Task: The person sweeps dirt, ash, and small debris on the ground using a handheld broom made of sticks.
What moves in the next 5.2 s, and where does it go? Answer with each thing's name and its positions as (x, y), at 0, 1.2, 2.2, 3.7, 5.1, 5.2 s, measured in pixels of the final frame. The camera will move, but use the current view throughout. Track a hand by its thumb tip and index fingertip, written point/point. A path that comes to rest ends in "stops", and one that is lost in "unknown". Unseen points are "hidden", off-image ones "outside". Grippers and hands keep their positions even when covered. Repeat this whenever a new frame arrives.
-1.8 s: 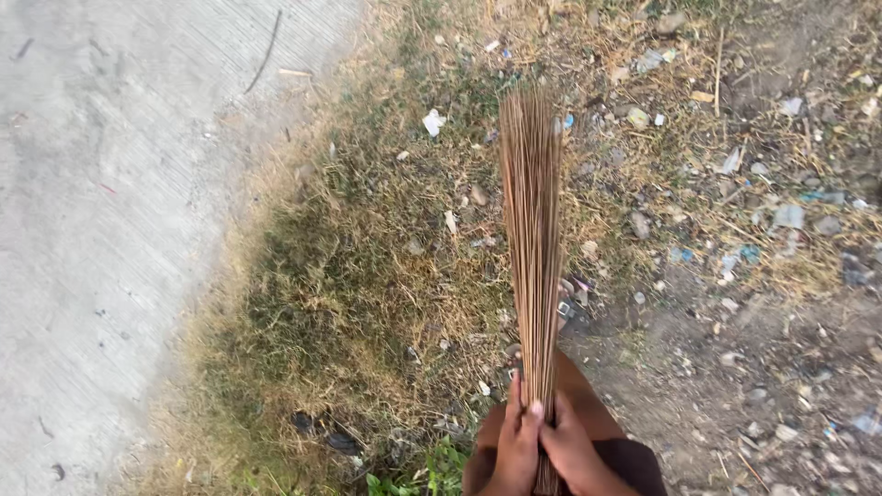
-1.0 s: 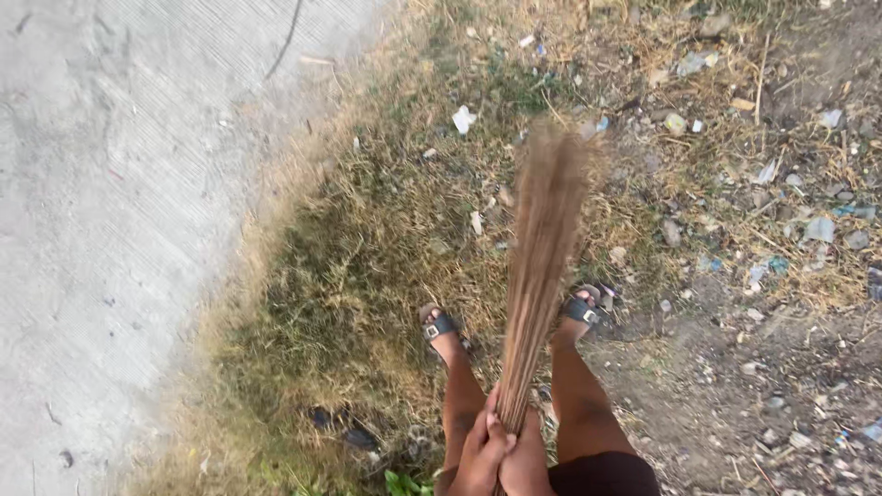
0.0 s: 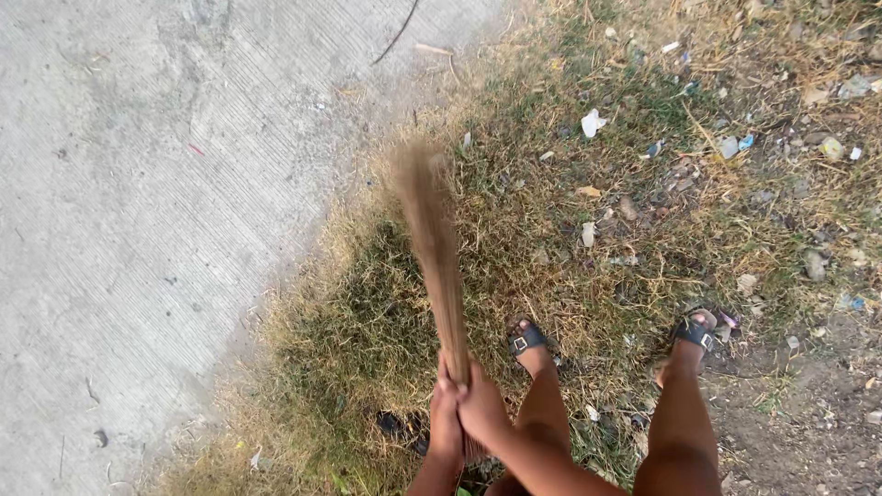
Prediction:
brown stick broom: (444, 293) (600, 320) (594, 350) (671, 403) (782, 461) (704, 411)
left hand: (464, 389)/(448, 361) (535, 435)/(541, 398) (568, 427)/(561, 423) outside/(586, 470) outside/(700, 485) outside/(683, 465)
right hand: (444, 378)/(455, 373) (513, 407)/(523, 402) (544, 414)/(542, 411) (588, 474)/(582, 460) outside/(690, 491) (675, 487)/(664, 475)

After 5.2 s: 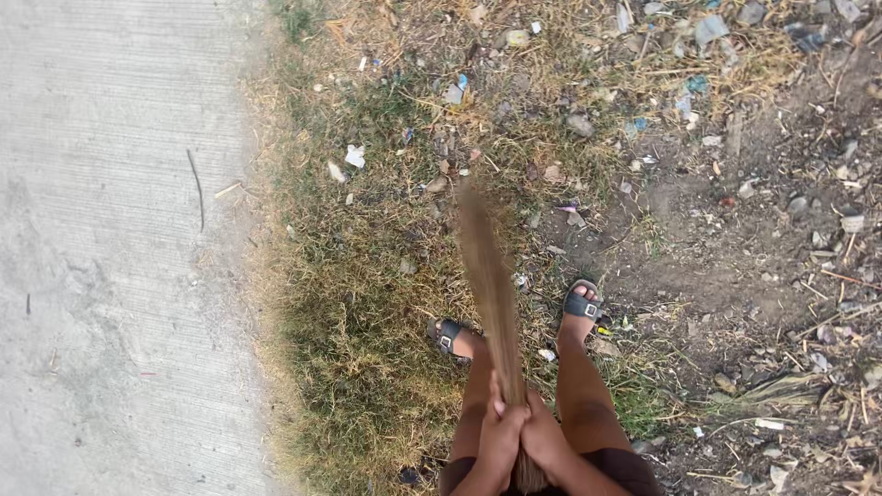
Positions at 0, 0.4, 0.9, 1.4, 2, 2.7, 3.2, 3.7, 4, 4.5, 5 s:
brown stick broom: (499, 324) (675, 302) (538, 275) (479, 287) (524, 303) (530, 277) (540, 258) (520, 265) (676, 293) (586, 318) (673, 318)
left hand: (525, 404)/(511, 376) (586, 405)/(583, 360) (555, 343)/(542, 328) (510, 381)/(487, 346) (472, 397)/(481, 366) (461, 389)/(470, 347) (501, 342)/(505, 332) (541, 336)/(530, 318) (605, 375)/(599, 326) (617, 379)/(594, 358) (721, 401)/(690, 376)
right hand: (504, 399)/(510, 392) (569, 392)/(580, 380) (534, 337)/(527, 332) (483, 376)/(490, 362) (451, 371)/(463, 364) (441, 367)/(461, 362) (487, 332)/(501, 325) (525, 337)/(526, 327) (584, 356)/(603, 343) (595, 381)/(586, 373) (672, 388)/(661, 394)

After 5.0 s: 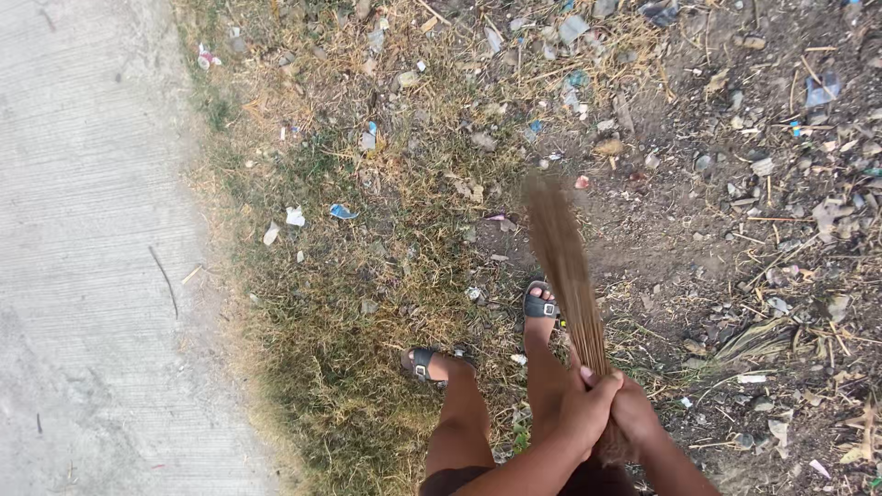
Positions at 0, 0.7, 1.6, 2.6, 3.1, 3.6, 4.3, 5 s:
brown stick broom: (576, 303) (478, 272) (347, 271) (255, 335) (342, 225) (400, 219) (397, 179) (416, 199)
left hand: (619, 373)/(600, 354) (503, 376)/(482, 338) (301, 357)/(326, 326) (264, 399)/(272, 381) (302, 350)/(317, 319) (372, 300)/(388, 276) (398, 250)/(399, 232) (423, 260)/(424, 247)
right hand: (592, 369)/(589, 377) (478, 376)/(489, 346) (307, 345)/(334, 316) (273, 401)/(295, 369) (299, 343)/(330, 308) (360, 291)/(387, 268) (388, 249)/(407, 233) (415, 261)/(424, 243)

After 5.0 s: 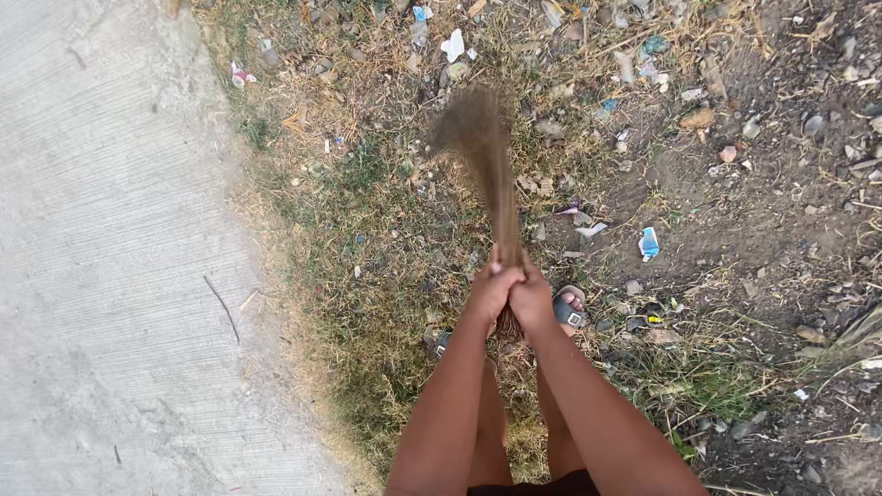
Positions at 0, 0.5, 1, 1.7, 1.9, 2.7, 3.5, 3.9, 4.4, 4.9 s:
brown stick broom: (499, 207) (533, 230) (619, 212) (569, 322) (588, 323) (821, 290) (794, 257) outside outside outside
left hand: (520, 277)/(512, 259) (567, 317)/(548, 284) (627, 348)/(605, 307) (623, 410)/(579, 358) (623, 401)/(575, 359) (748, 441)/(711, 361) (842, 387)/(758, 318) (868, 353)/(829, 322) (863, 392)/(848, 376) (847, 465)/(771, 418)
right hand: (505, 276)/(508, 254) (542, 318)/(558, 282) (589, 334)/(610, 295) (582, 403)/(580, 376) (594, 397)/(604, 366) (711, 422)/(744, 394) (762, 361)/(779, 326) (852, 339)/(859, 327) (835, 380)/(858, 366) (842, 446)/(864, 432)

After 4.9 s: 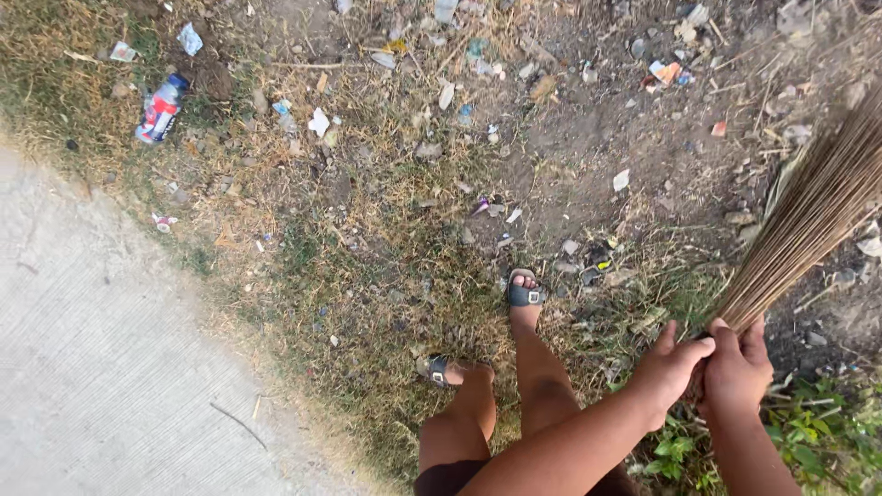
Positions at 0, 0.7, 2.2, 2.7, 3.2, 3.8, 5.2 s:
brown stick broom: (790, 245) (669, 269) (266, 223) (337, 161) (395, 83) (396, 108) (209, 224)
left hand: (711, 343)/(668, 325) (704, 372)/(673, 345) (268, 298)/(266, 276) (300, 283)/(301, 244) (357, 187)/(362, 163) (386, 195)/(375, 175) (222, 264)/(223, 273)
right hand: (719, 325)/(738, 303) (685, 332)/(684, 322) (281, 296)/(304, 270) (318, 272)/(345, 247) (366, 183)/(387, 172) (398, 208)/(430, 200) (233, 264)/(248, 253)

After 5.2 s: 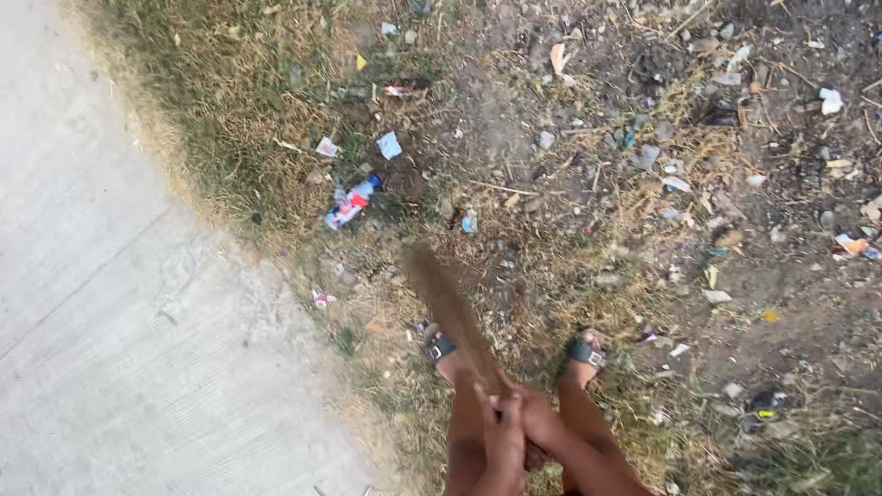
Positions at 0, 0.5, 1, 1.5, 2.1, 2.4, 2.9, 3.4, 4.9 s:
brown stick broom: (469, 342) (575, 264) (311, 352) (385, 316) (414, 297) (336, 332) (427, 288) (592, 265) (403, 359)
left hand: (512, 399)/(479, 392) (510, 350)/(516, 311) (335, 378)/(335, 376) (380, 414)/(375, 387) (363, 390)/(372, 362) (359, 375)/(364, 362) (429, 375)/(418, 341) (544, 376)/(532, 329) (416, 389)/(400, 387)
right hand: (490, 386)/(489, 369) (520, 333)/(538, 324) (327, 383)/(339, 362) (378, 397)/(392, 374) (368, 381)/(402, 360) (354, 375)/(359, 357) (433, 367)/(444, 346) (536, 355)/(555, 337) (416, 393)/(415, 391)

